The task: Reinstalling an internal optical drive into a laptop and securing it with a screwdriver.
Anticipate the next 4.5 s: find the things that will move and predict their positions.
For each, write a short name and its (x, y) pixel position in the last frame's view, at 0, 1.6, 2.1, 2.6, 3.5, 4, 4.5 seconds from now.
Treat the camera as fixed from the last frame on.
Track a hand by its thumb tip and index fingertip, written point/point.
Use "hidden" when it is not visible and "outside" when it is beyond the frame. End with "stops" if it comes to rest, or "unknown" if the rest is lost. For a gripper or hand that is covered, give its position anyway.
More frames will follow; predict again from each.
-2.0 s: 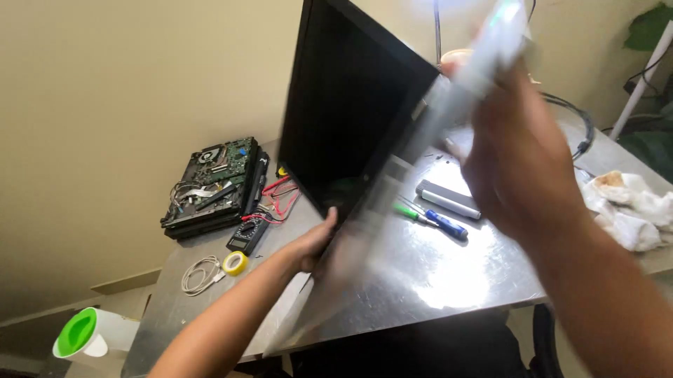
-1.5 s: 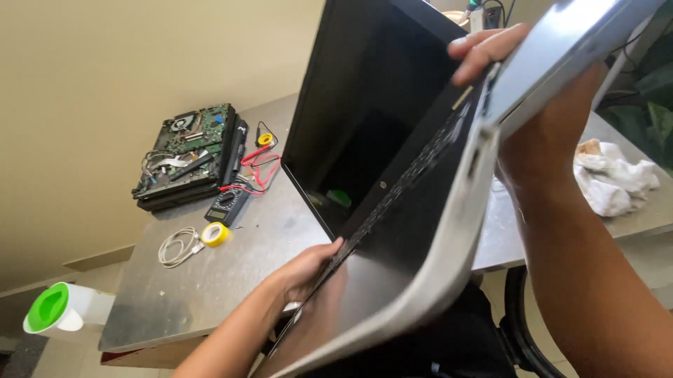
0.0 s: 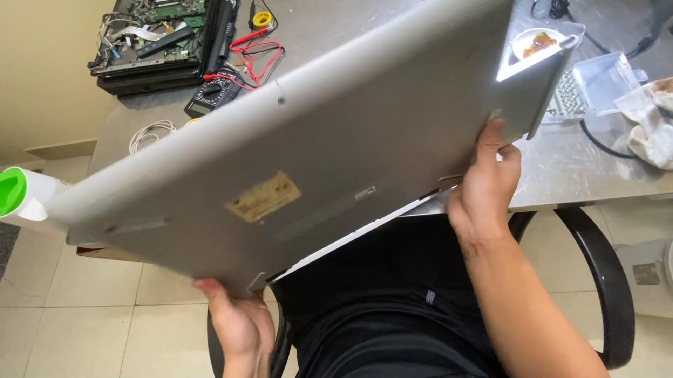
silver laptop: (310, 163) (290, 189) (277, 172) (284, 160) (312, 211) (322, 197) (302, 181)
blue-handled screwdriver: hidden hidden hidden hidden hidden (459, 106) (420, 108)
left hand: (194, 285)/(213, 243) (206, 299)/(200, 267) (203, 280)/(196, 269) (187, 252)/(203, 275) (205, 241)/(197, 270) (200, 234)/(206, 246) (258, 207)/(237, 186)
right hand: (501, 121)/(484, 135) (323, 129)/(383, 84) unknown

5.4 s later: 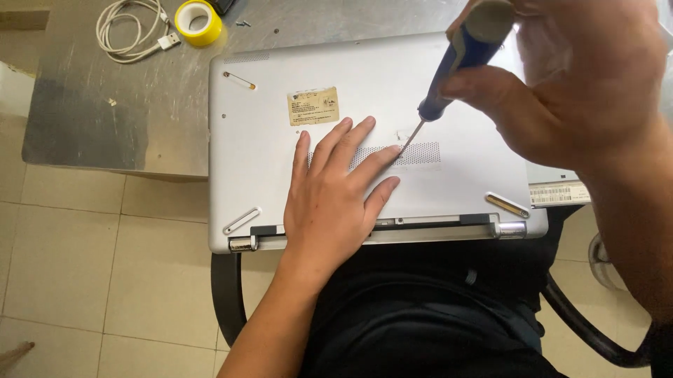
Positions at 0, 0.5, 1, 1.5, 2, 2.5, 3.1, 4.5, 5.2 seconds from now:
blue-handled screwdriver: (436, 100) (454, 106) (433, 97) (468, 102) (469, 109) (450, 110) (444, 114) (453, 92) (463, 94)
left hand: (395, 179)/(397, 151) (398, 151)/(413, 135) (420, 142)/(423, 138) (415, 188)/(401, 138) (412, 174)/(415, 131) (410, 179)/(412, 139) (408, 177)/(406, 139) (400, 164)/(407, 144) (401, 166)/(405, 149)
right hand: (437, 86)/outside (482, 81)/(464, 19) (504, 40)/(448, 8) (451, 115)/(460, 47) (492, 97)/(462, 14) (450, 72)/(460, 10) (429, 82)/(469, 6) (446, 81)/outside (455, 69)/outside

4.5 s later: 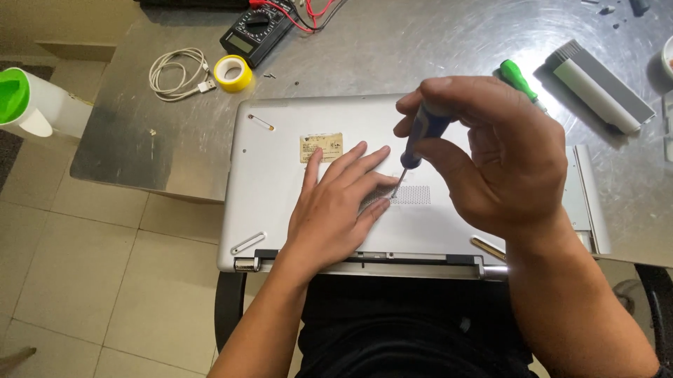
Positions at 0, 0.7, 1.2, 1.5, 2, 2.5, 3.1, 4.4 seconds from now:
slim metal optical drive: (578, 200) (578, 200) (578, 200) (578, 200) (547, 202) (546, 200) (554, 200) (618, 205)
blue-handled screwdriver: (414, 150) (416, 149) (422, 146) (420, 148) (472, 167) (451, 159) (445, 157) (446, 156)
left hand: (388, 203)/(396, 186) (390, 204)/(394, 190) (390, 205)/(395, 190) (392, 200)/(390, 198) (377, 178)/(384, 180) (368, 166)/(371, 170) (359, 164)/(366, 165) (366, 165)/(364, 160)
right hand: (412, 141)/(436, 87) (418, 133)/(436, 82) (429, 129)/(456, 79) (428, 145)/(460, 76) (567, 206)/(586, 159) (563, 190)/(575, 152) (612, 193)/(603, 151) (587, 255)/(579, 169)

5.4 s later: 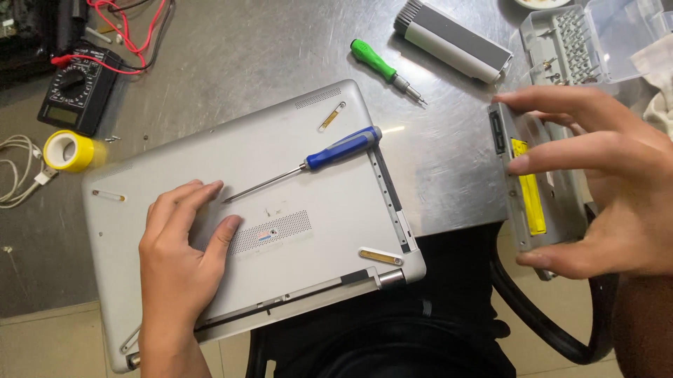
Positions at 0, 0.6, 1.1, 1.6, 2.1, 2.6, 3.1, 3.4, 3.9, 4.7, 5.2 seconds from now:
slim metal optical drive: (542, 184) outside outside outside (408, 361) (414, 362) (415, 361) (417, 361) (399, 328) (514, 191) (463, 176)
left hand: (233, 216)/(217, 186) (456, 370)/(442, 289) (412, 362)/(405, 329) (403, 356)/(384, 346) (381, 343)/(348, 317) (381, 348)/(355, 316) (379, 343)/(352, 314) (380, 341)/(355, 310) (331, 316)/(350, 269) (330, 307)/(300, 234) (250, 291)/(233, 249)

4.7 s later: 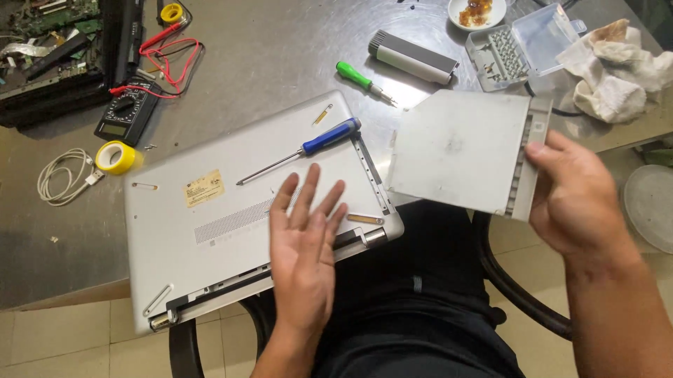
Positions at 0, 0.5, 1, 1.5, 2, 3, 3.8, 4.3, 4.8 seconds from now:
slim metal optical drive: (468, 152) (429, 149) (416, 152) (420, 156) (416, 149) (415, 161) (412, 157) (412, 153) (407, 145)
left hand: (318, 215)/(296, 175) (258, 222)/(246, 192) (268, 239)/(244, 203) (301, 278)/(263, 205) (299, 272)/(266, 206) (304, 253)/(269, 195) (307, 272)/(275, 202) (375, 201)/(379, 199) (377, 230)/(384, 207)
right hand: (529, 147)/(511, 131) (469, 130)/(456, 109) (444, 121)/(434, 105) (447, 125)/(440, 104) (447, 119)/(444, 98) (447, 129)/(444, 111) (447, 136)/(447, 106) (427, 209)/(423, 151) (423, 196)/(421, 146)

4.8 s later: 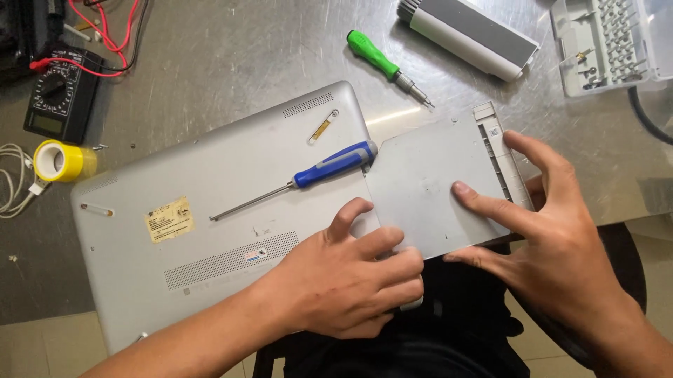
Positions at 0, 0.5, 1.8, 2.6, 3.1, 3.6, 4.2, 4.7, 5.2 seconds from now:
slim metal optical drive: (442, 184) (446, 185) (453, 193) (506, 232) (470, 196) (441, 198) (419, 203) (423, 196) (427, 204)
left hand: (390, 310)/(402, 284) (397, 301)/(408, 279) (417, 316)/(417, 286) (438, 273)/(436, 290) (394, 327)/(347, 256) (381, 321)/(374, 281) (367, 307)/(378, 291) (366, 298)/(378, 291) (378, 335)/(377, 310)
right hand: (455, 261)/(462, 193) (454, 260)/(469, 199) (512, 210)/(494, 187) (593, 209)/(611, 124) (537, 203)/(550, 124) (482, 213)/(508, 126) (436, 190)/(452, 127) (461, 172)/(466, 124) (457, 210)/(455, 137)

